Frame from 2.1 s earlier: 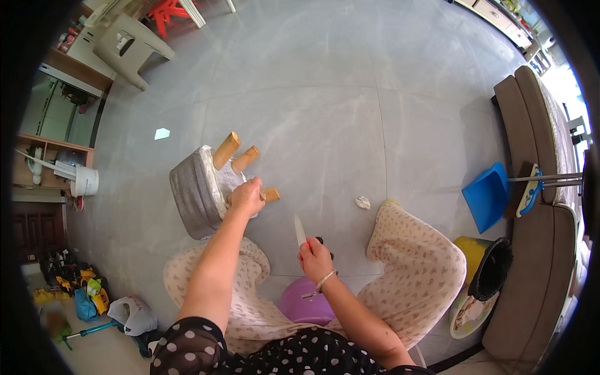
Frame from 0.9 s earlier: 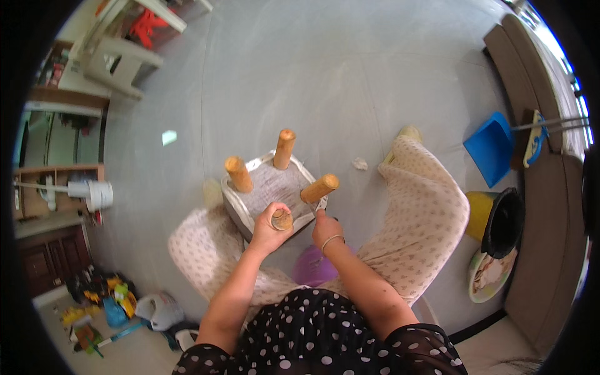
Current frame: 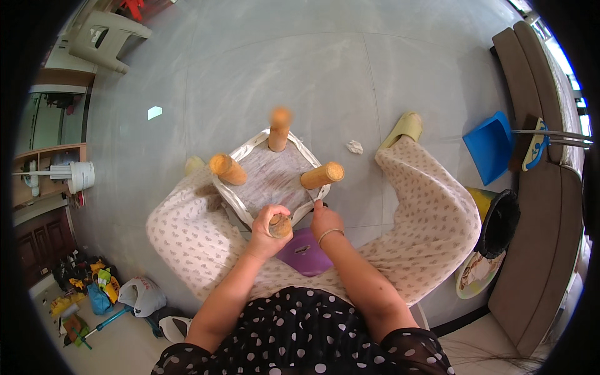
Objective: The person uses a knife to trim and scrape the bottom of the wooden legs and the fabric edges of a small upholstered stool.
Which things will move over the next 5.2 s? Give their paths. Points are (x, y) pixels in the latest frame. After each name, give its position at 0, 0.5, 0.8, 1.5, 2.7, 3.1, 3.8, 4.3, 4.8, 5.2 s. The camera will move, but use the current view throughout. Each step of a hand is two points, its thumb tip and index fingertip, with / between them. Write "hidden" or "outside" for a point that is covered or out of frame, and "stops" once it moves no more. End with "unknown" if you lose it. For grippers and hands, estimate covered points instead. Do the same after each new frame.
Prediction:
small grey upholstered stool with wooden legs: (272, 181) (268, 179) (268, 179) (268, 180) (264, 178) (262, 179) stops
knife with orange-red handle: (312, 200) (303, 210) (302, 210) (312, 197) (293, 197) (290, 196) (299, 181) (299, 178) (296, 174) (299, 164)
right hand: (317, 217)/(318, 212) (311, 224)/(311, 217) (311, 222)/(311, 215) (315, 213)/(315, 208) (299, 208)/(301, 199) (293, 210)/(297, 201) (296, 196)/(301, 191) (294, 196)/(300, 189) (294, 188)/(298, 183) (296, 179)/(301, 174)

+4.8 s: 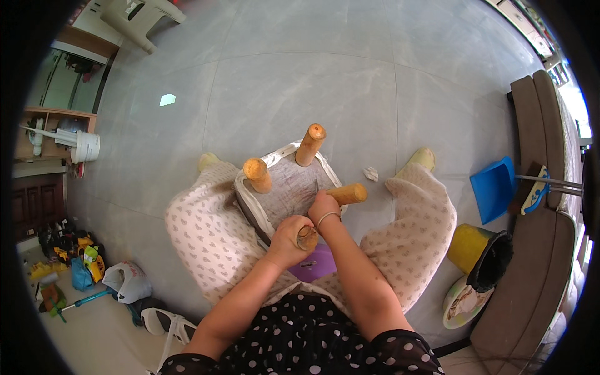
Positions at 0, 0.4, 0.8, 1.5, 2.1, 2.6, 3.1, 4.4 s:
knife with orange-red handle: (318, 189) (322, 180) (309, 187) (308, 202) (294, 213) (285, 208) (298, 198) (322, 245)
left hand: (313, 241)/(310, 226) (316, 239)/(313, 225) (314, 241)/(310, 228) (298, 240)/(304, 223) (265, 197)/(245, 187) (261, 196)/(245, 189) (268, 178)/(253, 183) (296, 232)/(268, 188)
right hand: (314, 203)/(318, 198) (317, 195)/(321, 191) (310, 203)/(309, 194) (307, 208)/(310, 205) (300, 219)/(300, 216) (295, 213)/(295, 210) (303, 203)/(303, 200) (330, 260)/(327, 251)

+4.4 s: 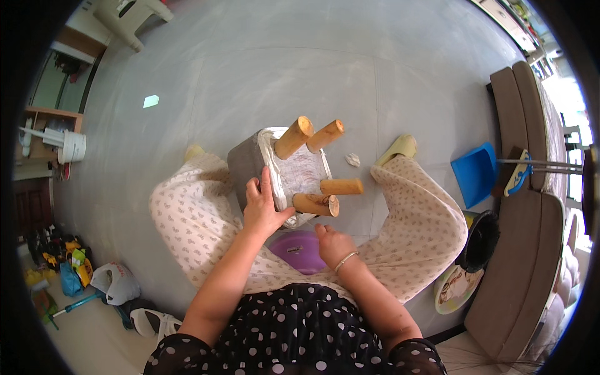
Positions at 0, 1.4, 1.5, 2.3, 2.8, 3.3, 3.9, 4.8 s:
knife with orange-red handle: (316, 225) (306, 227) (306, 226) (307, 223) (314, 217) (303, 213) (308, 213) (301, 224)
left hand: (290, 212)/(263, 168) (281, 217)/(258, 169) stops
right hand: (324, 240)/(321, 231) (311, 241)/(311, 236) (311, 241)/(311, 236) (310, 239)/(311, 233) (316, 226)/(307, 212) (310, 221)/(304, 213) (318, 225)/(311, 214) (308, 233)/(306, 230)

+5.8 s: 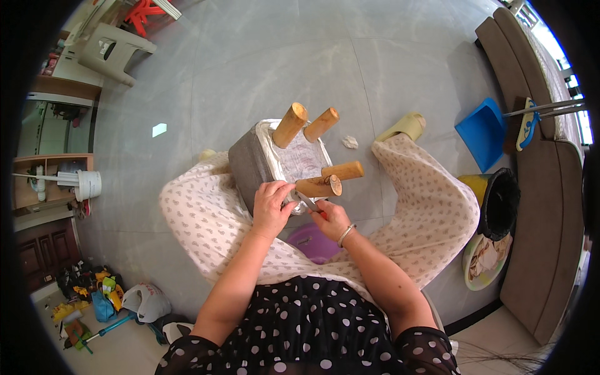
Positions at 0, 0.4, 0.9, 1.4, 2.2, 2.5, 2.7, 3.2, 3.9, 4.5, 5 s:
knife with orange-red handle: (313, 206) (315, 204) (320, 207) (314, 208) (308, 214) (316, 213) (315, 210) (317, 214) (320, 222) (299, 225) (282, 197)
left hand: (294, 204)/(293, 188) (289, 196)/(289, 193) (289, 195)/(287, 195) (290, 196)/(288, 196) (289, 196)/(287, 195) (283, 201)/(283, 200) (283, 204)/(283, 203) (285, 206)/(284, 208) (289, 198)/(288, 197) (267, 164)/(267, 163) (253, 166)/(251, 164)
right hand: (312, 214)/(313, 212) (321, 212)/(322, 210) (329, 220)/(328, 216) (324, 220)/(323, 215) (319, 225)/(318, 221) (321, 226)/(320, 222) (319, 217)/(317, 215) (308, 212)/(307, 211) (308, 184)/(309, 185) (293, 179)/(294, 181) (290, 211)/(290, 207)

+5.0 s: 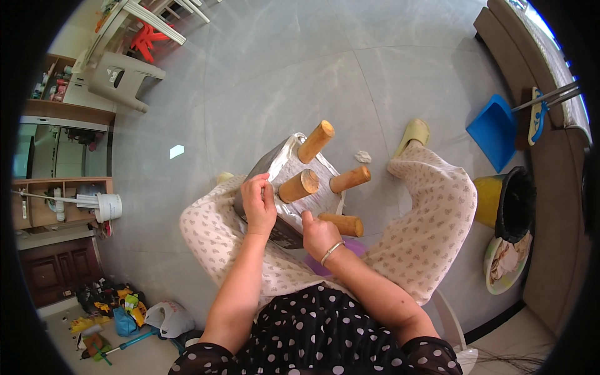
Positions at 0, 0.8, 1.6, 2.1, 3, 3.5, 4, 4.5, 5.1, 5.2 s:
small grey upholstered stool with wooden legs: (292, 189) (294, 189) (299, 189) (298, 193) (301, 191) stops
knife with orange-red handle: (300, 214) (301, 218) (298, 222) (297, 226) (294, 223) (297, 222) (297, 219) (296, 220) (300, 226) (305, 227)
left hand: (269, 186)/(268, 185) (284, 189)/(282, 190) (284, 196)/(282, 197) (284, 200)/(281, 201) (286, 212)/(287, 209) (283, 196)/(282, 196) (284, 195)/(281, 194) (282, 195)/(279, 194) stops
right hand: (308, 227)/(308, 223) (305, 230)/(309, 228) (304, 242)/(305, 233) (303, 248)/(305, 239) (298, 243)/(299, 236) (301, 245)/(304, 236) (301, 242)/(303, 233) (303, 245)/(305, 234) (312, 250)/(312, 239) (315, 246)/(314, 238)

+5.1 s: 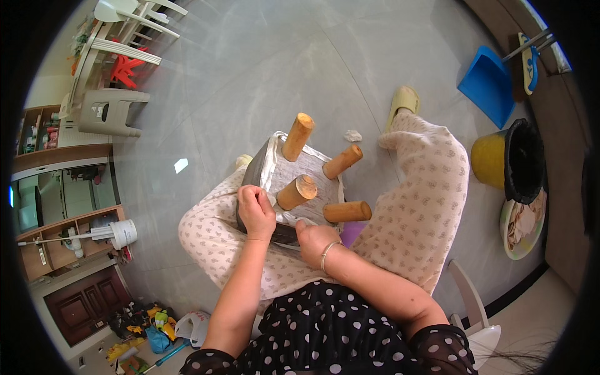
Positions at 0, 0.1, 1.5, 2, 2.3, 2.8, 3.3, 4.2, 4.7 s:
small grey upholstered stool with wooden legs: (290, 188) (290, 187) (292, 185) (292, 185) (293, 186) (289, 187) (289, 188) (278, 182) (280, 181)
knife with orange-red handle: (292, 220) (297, 220) (292, 215) (293, 215) (287, 215) (296, 216) (299, 216) (312, 198) (309, 195)
left hand: (263, 192)/(260, 192) (263, 191)/(260, 192) (263, 189)/(260, 190) (264, 190)/(261, 190) (264, 190)/(261, 191) (265, 193)/(262, 194) (267, 194)/(264, 195) (263, 199)/(260, 198) (267, 204)/(265, 202)
right hand: (307, 242)/(306, 232) (310, 239)/(309, 230) (308, 228)/(307, 221) (308, 228)/(308, 223) (301, 232)/(300, 225) (310, 225)/(310, 222) (313, 226)/(310, 219) (313, 209)/(306, 200) (308, 204)/(303, 199)

